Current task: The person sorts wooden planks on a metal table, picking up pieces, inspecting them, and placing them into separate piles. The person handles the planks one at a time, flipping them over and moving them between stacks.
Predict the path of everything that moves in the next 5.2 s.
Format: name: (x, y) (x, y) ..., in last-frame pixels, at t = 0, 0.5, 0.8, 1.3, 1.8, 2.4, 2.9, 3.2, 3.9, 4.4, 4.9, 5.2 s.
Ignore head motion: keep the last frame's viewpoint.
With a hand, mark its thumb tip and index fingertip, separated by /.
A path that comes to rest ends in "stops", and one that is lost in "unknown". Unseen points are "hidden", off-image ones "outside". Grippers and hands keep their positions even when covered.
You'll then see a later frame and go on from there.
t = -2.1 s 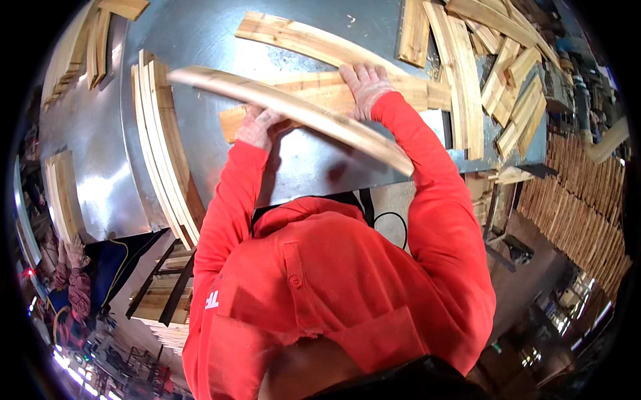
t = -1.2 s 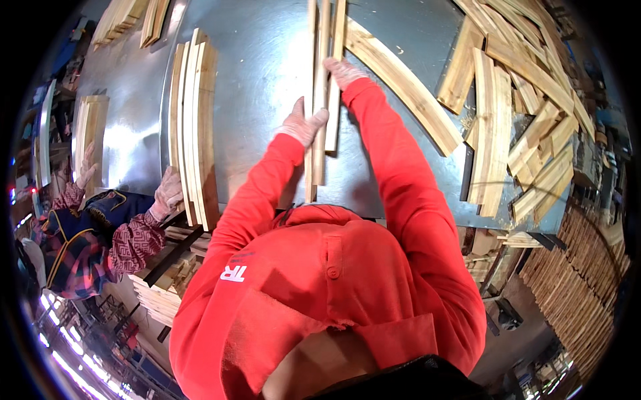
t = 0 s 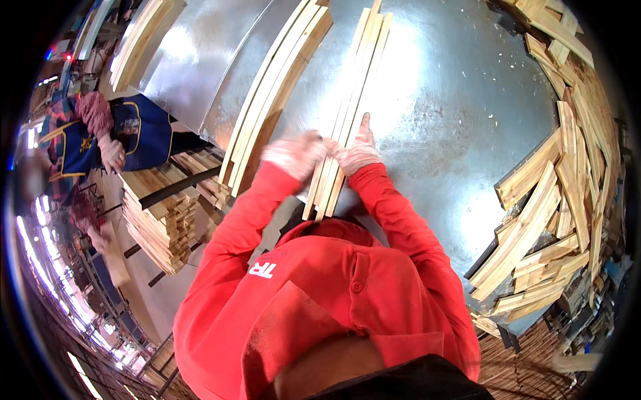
long pale wooden plank: (339, 110) (285, 90) (303, 90) (303, 90) (303, 90) (303, 90) (303, 90) (303, 90) (303, 90) hidden hidden hidden
pair of wooden planks: (348, 112) (292, 95) (309, 95) (309, 95) (309, 95) (309, 95) (309, 95) (309, 95) (309, 95) hidden hidden hidden
long knotty wooden plank: (357, 114) (301, 101) (319, 102) (319, 102) (319, 102) (319, 102) (319, 102) (319, 102) (319, 102) hidden hidden hidden
wide pale wooden plank: (521, 228) (521, 228) (521, 228) (476, 198) (481, 199) (473, 185) (444, 164) (445, 173) (433, 177) (412, 128) (378, 136) (378, 136)
long pale wooden plank: (529, 240) (529, 240) (528, 246) (520, 227) (483, 203) (473, 188) (445, 167) (449, 176) (436, 180) (413, 131) (380, 138) (380, 138)
reddish wooden plank: hidden (572, 197) (572, 197) (572, 197) (572, 197) (572, 197) (505, 204) (499, 210) (439, 182) (416, 135) (381, 141) (381, 141)
light wooden plank: hidden hidden hidden hidden (592, 203) (566, 166) (539, 205) (527, 195) (447, 182) (419, 139) (380, 144) (380, 144)
long tan wooden plank: hidden hidden hidden hidden hidden hidden hidden hidden (492, 206) (477, 215) (466, 155) (481, 143)
bunch of wooden planks: hidden hidden hidden hidden hidden hidden hidden hidden hidden hidden (582, 223) (556, 182)
left hand: (324, 151)/(307, 133) (233, 95)/(232, 79) (454, 167)/(450, 142) (475, 210)/(470, 206) (473, 212)/(470, 204) (461, 208)/(459, 202) (448, 158)/(439, 152) (452, 179)/(442, 165) (427, 147)/(437, 153) (400, 175)/(386, 152) (434, 199)/(425, 162) (444, 183)/(441, 163)
right hand: (329, 139)/(363, 116) (391, 135)/(418, 123) (494, 243)/(522, 242) (510, 225)/(532, 230) (564, 168)/(577, 161) (543, 190)/(567, 194) (512, 230)/(540, 223) (497, 220)/(517, 204) (433, 230)/(444, 187) (467, 202)/(490, 195) (509, 194)/(518, 185) (568, 180)/(569, 205)

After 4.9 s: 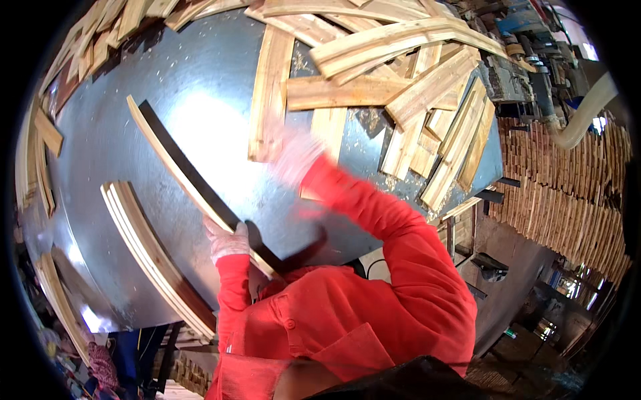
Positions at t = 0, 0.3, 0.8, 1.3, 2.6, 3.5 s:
long tan wooden plank: (195, 190) (185, 173) (142, 246) (98, 245) (68, 264) hidden
bunch of wooden planks: (386, 45) (329, 57) (282, 142) (253, 166) (192, 173) (196, 165)
left hand: (237, 228)/(201, 217) (220, 217)/(207, 205) (160, 254)/(147, 246) (136, 275)/(115, 279) (227, 242)/(214, 234) (239, 239)/(213, 232)
right hand: (264, 151)/(272, 128) (341, 37)/(379, 46) (285, 131)/(304, 105) (245, 157)/(259, 127) (258, 162)/(259, 161) (351, 130)/(337, 120)

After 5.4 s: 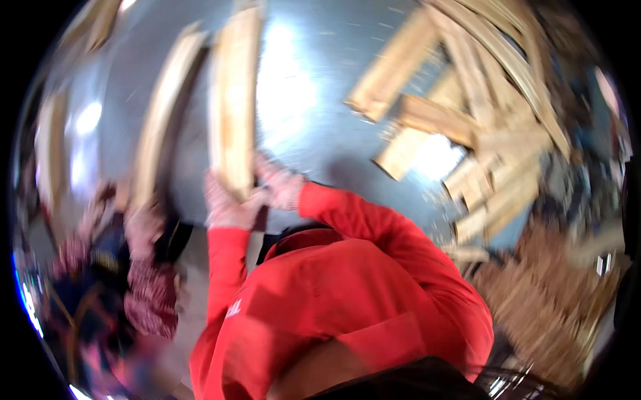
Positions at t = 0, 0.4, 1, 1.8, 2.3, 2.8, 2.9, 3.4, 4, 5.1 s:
bunch of wooden planks: (232, 105) (247, 94) (238, 121) (238, 121) (238, 121) (238, 121) (238, 121) (238, 121) hidden hidden
wide tan wooden plank: (511, 142) (523, 155) (468, 149) (458, 128) (434, 134) (395, 129) (366, 122) (222, 96) (467, 103) (467, 103)
yellowish wooden planks: (496, 205) (496, 205) (495, 192) (477, 153) (438, 155) (403, 150) (385, 148) (261, 95) (434, 101) (434, 101)
broad wooden plank: hidden hidden hidden hidden hidden hidden hidden (515, 66) (512, 123) (439, 93)
left hand: (254, 181)/(228, 165) (254, 185)/(214, 157) (454, 160)/(450, 149) (437, 145)/(430, 131) (408, 168)/(396, 156) (365, 162)/(351, 148) (344, 166)/(328, 147) (219, 177)/(190, 156) (487, 115)/(480, 132) (426, 126)/(419, 117)
right hand: (259, 191)/(256, 154) (498, 131)/(519, 162) (476, 204)/(492, 219) (456, 183)/(471, 168) (499, 174)/(507, 178) (372, 207)/(383, 171) (386, 186)/(394, 157) (511, 83)/(530, 73) (465, 142)/(463, 121) (471, 139)/(463, 130)

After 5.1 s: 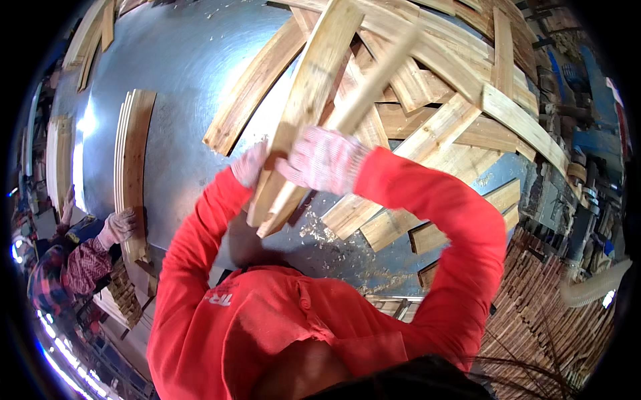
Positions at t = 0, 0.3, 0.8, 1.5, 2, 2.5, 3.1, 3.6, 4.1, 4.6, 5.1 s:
broad wooden plank: (306, 110) (275, 121) (197, 142) (178, 192) (167, 204) (95, 203) (79, 173) (79, 173) (79, 173) hidden hidden
light wooden plank: (421, 45) (364, 33) (305, 48) (187, 132) (201, 161) (127, 181) (124, 190) hidden hidden hidden hidden
reddish wooden plank: (351, 89) (351, 89) (351, 89) (351, 89) (351, 89) (210, 123) (189, 149) (195, 134) (197, 143) (152, 137) (124, 153)
pale wooden plank: hidden hidden hidden hidden hidden hidden (258, 100) (227, 142) (237, 150) (172, 147) (128, 155)
tan wooden plank: hidden hidden hidden hidden hidden hidden hidden (385, 144) (277, 147) (189, 166) (134, 159)
long pale wooden plank: hidden hidden hidden hidden hidden hidden hidden hidden hidden (386, 29) (315, 59)
left hand: (278, 154)/(282, 143) (288, 189)/(287, 167) (244, 169)/(238, 157) (220, 192)/(219, 183) (213, 186)/(221, 171) (139, 214)/(126, 210) (200, 180)/(207, 174) (223, 182)/(236, 177) (232, 181)/(236, 180) (188, 213)/(192, 197) (140, 202)/(123, 197)
right hand: (307, 162)/(291, 153) (367, 65)/(399, 28) (314, 79)/(360, 41) (209, 187)/(228, 163) (196, 185)/(206, 162) (220, 152)/(232, 132) (226, 144)/(250, 107) (269, 162)/(297, 141) (277, 172)/(306, 144) (387, 65)/(422, 31) (331, 107)/(351, 96)

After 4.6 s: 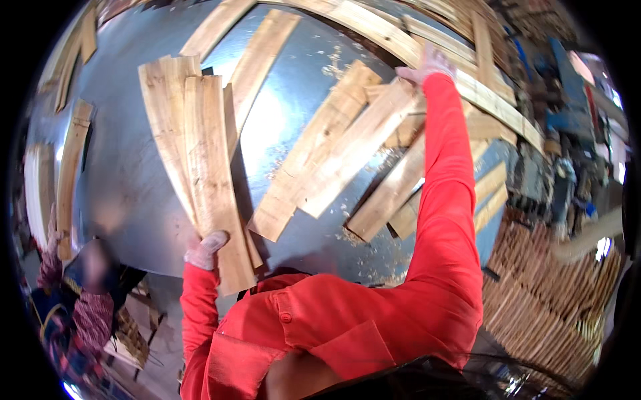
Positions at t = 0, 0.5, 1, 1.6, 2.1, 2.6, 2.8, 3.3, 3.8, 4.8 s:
reddish wooden plank: (172, 150) (125, 176) (128, 193) (128, 193) hidden hidden hidden hidden hidden hidden
pale wooden plank: (195, 160) (129, 178) (134, 196) hidden hidden hidden hidden hidden hidden hidden
tan wooden plank: (215, 180) (135, 182) (158, 202) (158, 202) hidden hidden hidden hidden hidden hidden
long pale wooden plank: (391, 38) (326, 66) (280, 170) (268, 183) (236, 192) (250, 145) (246, 146) (260, 161) (191, 230) (116, 180)
wide pale wooden plank: hidden hidden (409, 135) (331, 157) (321, 195) (266, 147) (257, 148) (274, 163) (197, 230) (122, 182)
light wooden plank: hidden hidden hidden hidden hidden (418, 64) (408, 75) (286, 160) (201, 230) (129, 181)
brown-streaked wooden plank: (255, 65) (255, 65) (255, 65) (255, 65) (255, 65) (255, 65) (255, 65) (255, 65) (248, 85) (235, 128)
left hand: (217, 233)/(215, 215) (146, 232)/(126, 229) (277, 194)/(271, 182) (277, 198)/(246, 173) (250, 198)/(235, 168) (256, 206)/(238, 180) (248, 208)/(227, 182) (277, 213)/(225, 175) (178, 243)/(182, 201) (227, 169)/(220, 143)
right hand: (393, 71)/(421, 39) (351, 111)/(363, 100) (395, 128)/(418, 137) (327, 152)/(342, 148) (304, 152)/(306, 137) (395, 74)/(410, 43) (394, 76)/(391, 60) (284, 178)/(310, 156) (318, 169)/(336, 151) (331, 143)/(326, 125)

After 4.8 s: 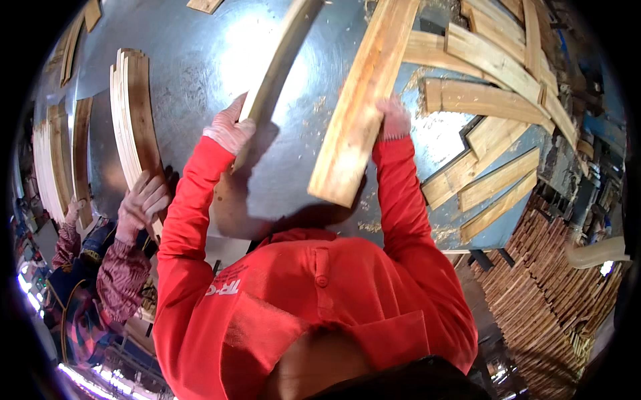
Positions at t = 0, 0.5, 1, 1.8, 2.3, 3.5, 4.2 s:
brown-streaked wooden plank: (268, 75) (299, 92) (369, 112) (307, 125) (218, 127) (152, 168) (152, 168)
knotty yellowish wooden plank: (363, 100) (332, 81) (381, 114) (315, 126) (227, 127) (158, 166) (158, 166)
long reddish pale plank: (493, 62) (499, 64) (434, 99) (366, 105) (342, 134) (323, 175) (344, 147)
left hand: (256, 118)/(250, 90) (307, 121)/(304, 115) (380, 102)/(365, 96) (314, 113)/(312, 111) (228, 174)/(216, 162) (321, 111)/(320, 105) (344, 106)/(310, 92)
right hand: (376, 99)/(370, 79) (466, 62)/(479, 26) (370, 107)/(377, 59) (385, 12)/(393, 3) (356, 37)/(364, 28) (329, 80)/(333, 75) (371, 125)/(394, 94)

